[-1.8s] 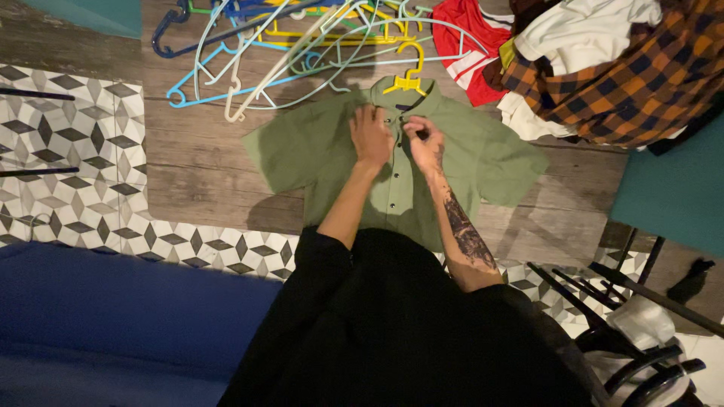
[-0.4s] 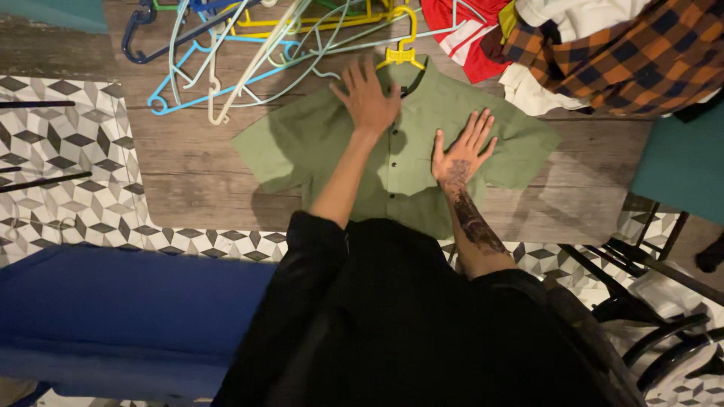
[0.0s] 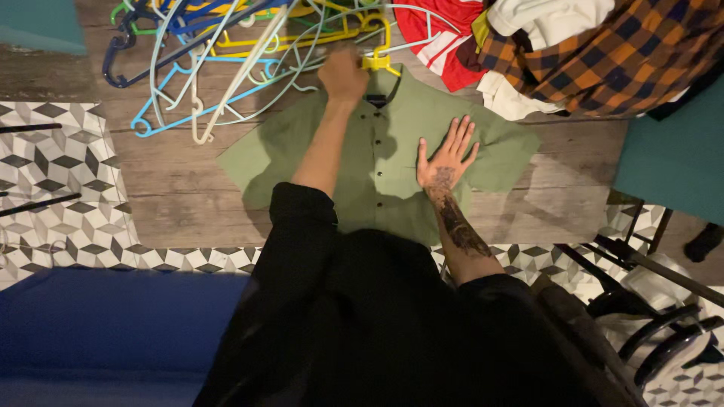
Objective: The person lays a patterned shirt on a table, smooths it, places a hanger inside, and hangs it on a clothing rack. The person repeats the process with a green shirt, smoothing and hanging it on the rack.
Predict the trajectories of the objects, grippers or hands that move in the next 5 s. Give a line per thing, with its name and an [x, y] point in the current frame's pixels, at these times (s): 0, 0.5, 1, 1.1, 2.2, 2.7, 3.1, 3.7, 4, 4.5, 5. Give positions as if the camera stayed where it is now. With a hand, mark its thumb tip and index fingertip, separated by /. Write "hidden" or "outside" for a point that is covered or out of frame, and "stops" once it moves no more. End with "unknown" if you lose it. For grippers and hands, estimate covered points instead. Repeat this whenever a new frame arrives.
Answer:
green short-sleeved shirt: [380, 165] [380, 165] [380, 165] [380, 165] [380, 165] [380, 165] [380, 165] [371, 181] [373, 201] [447, 210] [545, 301]
yellow plastic hanger: [379, 61] [379, 61] [379, 61] [379, 61] [379, 61] [379, 61] [379, 61] [379, 84] [395, 110] [620, 231] outside
left hand: [358, 71]/[357, 61] [341, 129]/[315, 104] [304, 136]/[284, 111] [288, 132]/[273, 116] [262, 136]/[236, 129] [325, 153]/[296, 128] [325, 162]/[296, 136] [310, 166]/[281, 138] [313, 157]/[293, 127] [318, 151]/[303, 116] [332, 141]/[314, 105]

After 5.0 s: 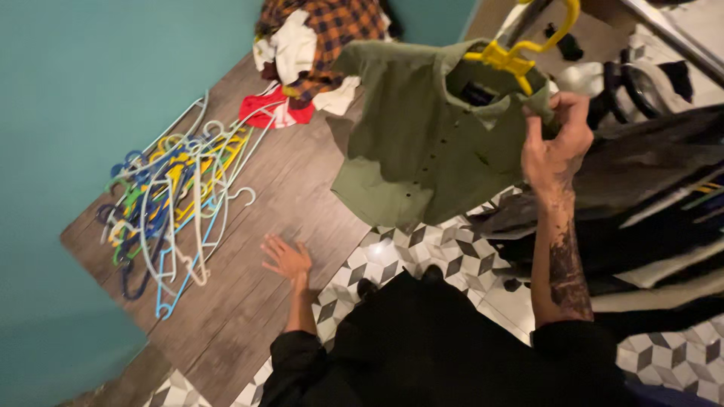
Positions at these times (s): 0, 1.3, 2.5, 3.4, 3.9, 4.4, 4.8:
green short-sleeved shirt: [436, 138] [575, 136] [569, 119] [563, 84] [512, 19] [508, 8] [497, 0]
yellow plastic hanger: [506, 59] outside [566, 29] outside outside outside outside
left hand: [300, 238]/[271, 231] [468, 159]/[463, 146] [506, 51]/[494, 48] [472, 22]/[464, 19] outside outside outside
right hand: [533, 107]/[551, 108] outside [681, 137]/[697, 125] [679, 65]/[689, 56] [591, 27]/[601, 23] [545, 34]/[562, 29] [533, 15]/[554, 3]

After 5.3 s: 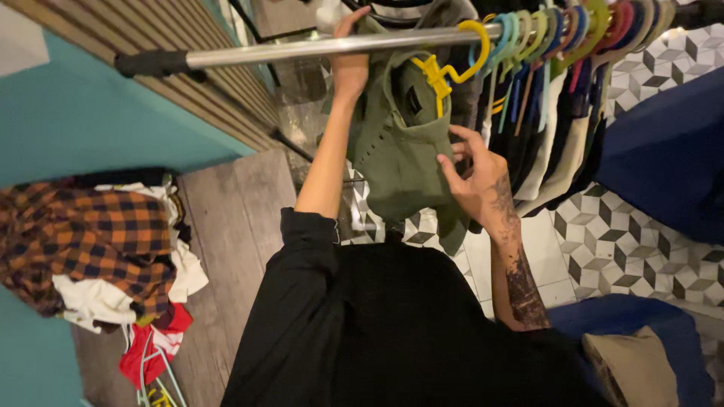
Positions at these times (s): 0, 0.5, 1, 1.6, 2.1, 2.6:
green short-sleeved shirt: [402, 153] [413, 149] [412, 140] [411, 145] [407, 165] [439, 177]
yellow plastic hanger: [437, 77] [451, 86] [449, 79] [449, 110] stops
left hand: [370, 40]/[366, 12] [413, 44]/[411, 15] [429, 51]/[433, 22] [411, 150]/[400, 125] [426, 222]/[422, 199] [396, 281]/[399, 268]
right hand: [440, 157]/[452, 127] [436, 156]/[452, 125] [432, 140]/[448, 118] [428, 165]/[441, 150] [442, 190]/[448, 164] [474, 211]/[491, 170]

